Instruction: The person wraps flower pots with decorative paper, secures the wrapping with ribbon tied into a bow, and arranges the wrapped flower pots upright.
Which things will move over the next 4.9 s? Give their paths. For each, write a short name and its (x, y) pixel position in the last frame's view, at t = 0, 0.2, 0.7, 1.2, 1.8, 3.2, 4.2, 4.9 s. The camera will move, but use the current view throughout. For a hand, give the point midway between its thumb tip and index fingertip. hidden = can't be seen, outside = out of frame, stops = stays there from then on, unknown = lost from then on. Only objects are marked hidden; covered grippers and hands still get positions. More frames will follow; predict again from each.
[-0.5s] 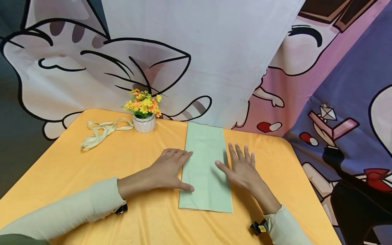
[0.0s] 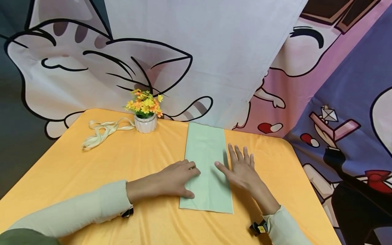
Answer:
green and cream wrapping paper: (207, 168) (207, 168) (207, 168) (208, 167) (209, 164) (207, 167) (192, 166) (192, 165)
left hand: (195, 187) (194, 193) (196, 205) (198, 202) (197, 191) (186, 177) (159, 190) (152, 184)

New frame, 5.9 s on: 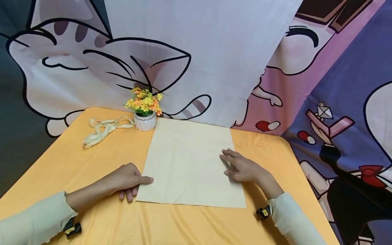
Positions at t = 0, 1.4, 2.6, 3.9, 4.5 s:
white pot with yellow flowers: (145, 115) (146, 114) (146, 116) (179, 123) (206, 133)
left hand: (143, 187) (140, 118) (144, 117) (172, 125) (197, 135)
right hand: (223, 164) (229, 189) (227, 195) stops

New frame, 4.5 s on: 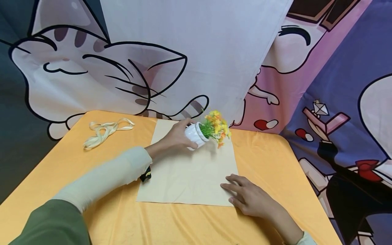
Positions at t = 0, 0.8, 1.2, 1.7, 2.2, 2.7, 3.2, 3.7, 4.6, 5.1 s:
white pot with yellow flowers: (204, 133) (221, 143) (225, 150) (226, 151) (226, 150) (225, 149) (225, 149) (216, 148) stops
left hand: (195, 135) (214, 144) (219, 148) (220, 150) (220, 149) (215, 141) (176, 149) (150, 146) (162, 133) unknown
right hand: (226, 193) (225, 194) (226, 193) (225, 194) (225, 194) (225, 193) (221, 166) (214, 147) stops

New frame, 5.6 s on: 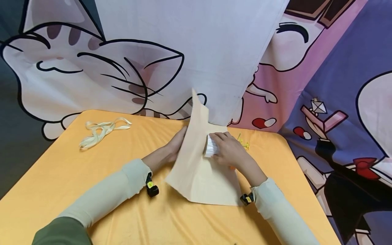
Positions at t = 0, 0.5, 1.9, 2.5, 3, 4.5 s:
green and cream wrapping paper: (199, 160) (207, 161) (218, 155) (222, 157) (222, 157) (216, 168)
white pot with yellow flowers: (213, 146) (215, 147) (241, 153) hidden hidden hidden
left hand: (193, 131) (203, 137) (207, 138) (207, 137) (208, 138) (213, 135)
right hand: (210, 146) (211, 147) (234, 129) (244, 150) (241, 137) (212, 147)

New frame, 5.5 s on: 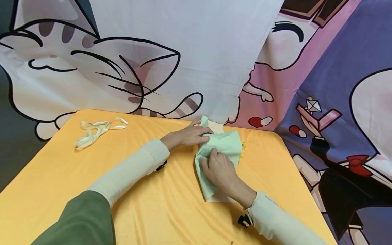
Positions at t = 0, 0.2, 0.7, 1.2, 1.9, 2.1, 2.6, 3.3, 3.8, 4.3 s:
green and cream wrapping paper: (219, 150) (223, 147) (218, 140) (216, 139) (196, 136) (189, 136) (185, 137) (185, 139) (185, 146) (183, 145)
white pot with yellow flowers: (243, 145) (240, 141) (232, 130) (224, 121) (201, 116) (193, 115) (189, 116) stops
left hand: (212, 136) (211, 135) (208, 142) (207, 142) (187, 141) (181, 142) (176, 142) (176, 143) (176, 144) (151, 133)
right hand: (207, 159) (207, 159) (218, 147) (218, 145) (199, 141) (193, 141) (188, 142) (188, 132) (178, 139) (178, 138)

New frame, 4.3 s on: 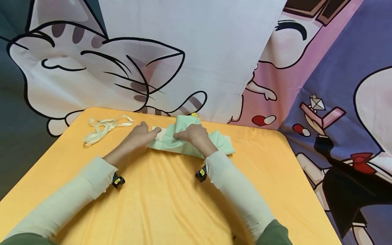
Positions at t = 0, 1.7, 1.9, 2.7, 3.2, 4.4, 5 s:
green and cream wrapping paper: (187, 143) (186, 141) (187, 143) (191, 144) (193, 142) (196, 146) (196, 145)
right hand: (182, 136) (181, 139) (180, 139) (185, 137) (191, 130) (193, 132) (192, 128)

